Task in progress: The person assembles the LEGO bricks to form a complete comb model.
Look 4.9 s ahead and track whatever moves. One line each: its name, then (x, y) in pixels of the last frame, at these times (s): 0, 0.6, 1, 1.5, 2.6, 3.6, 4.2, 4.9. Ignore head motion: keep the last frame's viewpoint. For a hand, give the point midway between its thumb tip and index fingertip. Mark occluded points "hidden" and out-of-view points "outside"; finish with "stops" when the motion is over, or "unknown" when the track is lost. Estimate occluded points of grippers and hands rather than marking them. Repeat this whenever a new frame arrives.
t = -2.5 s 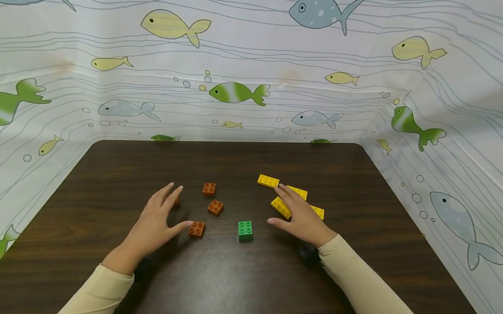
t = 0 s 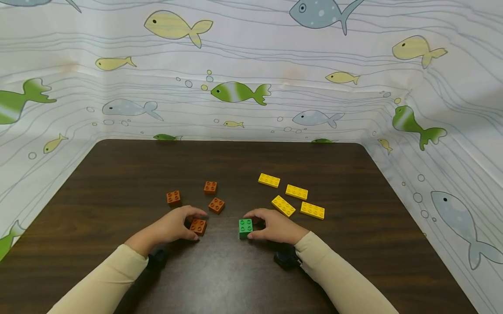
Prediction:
orange-brown square LEGO brick: (198, 227) (199, 227) (199, 223) (207, 219) (238, 219) (245, 222) stops
left hand: (198, 230) (195, 231) (197, 228) (205, 221) (236, 222) (244, 226) stops

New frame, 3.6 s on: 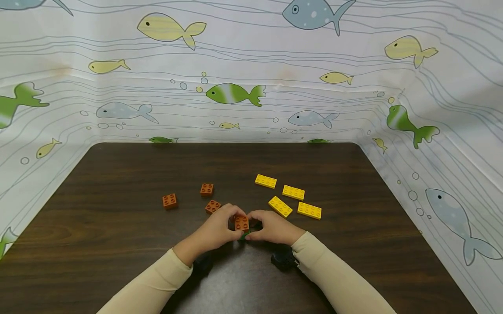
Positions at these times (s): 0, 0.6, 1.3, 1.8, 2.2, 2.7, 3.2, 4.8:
right hand: (239, 233) (242, 225) (241, 226) (242, 226) (242, 227) (245, 219) (262, 202) (302, 207)

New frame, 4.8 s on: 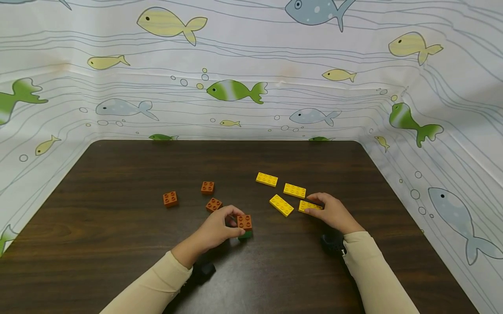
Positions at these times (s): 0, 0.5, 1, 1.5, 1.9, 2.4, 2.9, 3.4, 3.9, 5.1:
yellow rectangular LEGO plate: (310, 208) (310, 208) (310, 208) (305, 202) (294, 202) (279, 205) (262, 215) (254, 220) stops
right hand: (304, 205) (303, 208) (304, 208) (299, 203) (288, 204) (271, 208) (255, 218) (245, 224) stops

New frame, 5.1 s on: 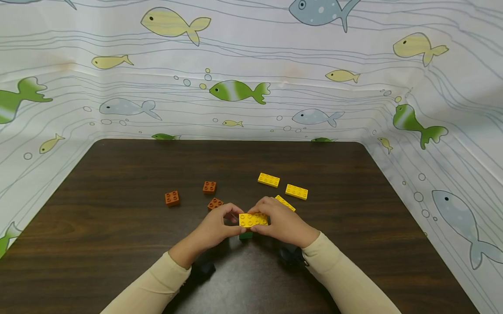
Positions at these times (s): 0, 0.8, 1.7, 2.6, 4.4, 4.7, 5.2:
left hand: (240, 225) (240, 225) (223, 208) (207, 201) (213, 208) (213, 207) (217, 201)

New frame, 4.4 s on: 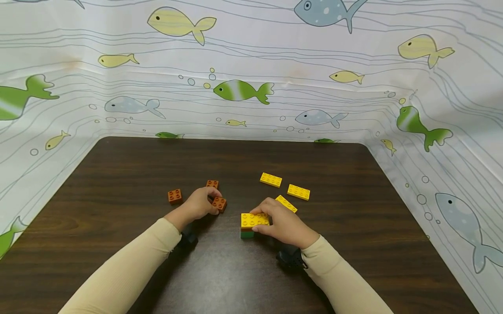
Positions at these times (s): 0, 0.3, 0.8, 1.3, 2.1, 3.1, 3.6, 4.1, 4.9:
orange-brown square LEGO brick: (219, 203) (219, 202) (224, 196) (229, 199) (243, 213) (248, 217) stops
left hand: (215, 207) (215, 205) (219, 200) (225, 202) (241, 218) (246, 221) stops

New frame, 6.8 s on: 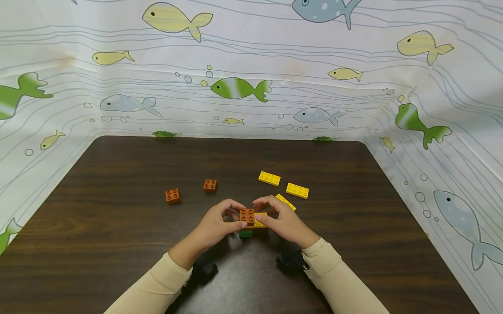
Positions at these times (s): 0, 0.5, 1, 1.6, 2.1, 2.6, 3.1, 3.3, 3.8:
yellow rectangular LEGO plate: (285, 202) (285, 202) (285, 202) (283, 204) (282, 205) (277, 201) (268, 201) (264, 204) (257, 213)
right hand: (251, 211) (267, 197) (274, 199) (276, 205) (279, 206) (272, 202) (264, 204) (260, 207) (253, 215)

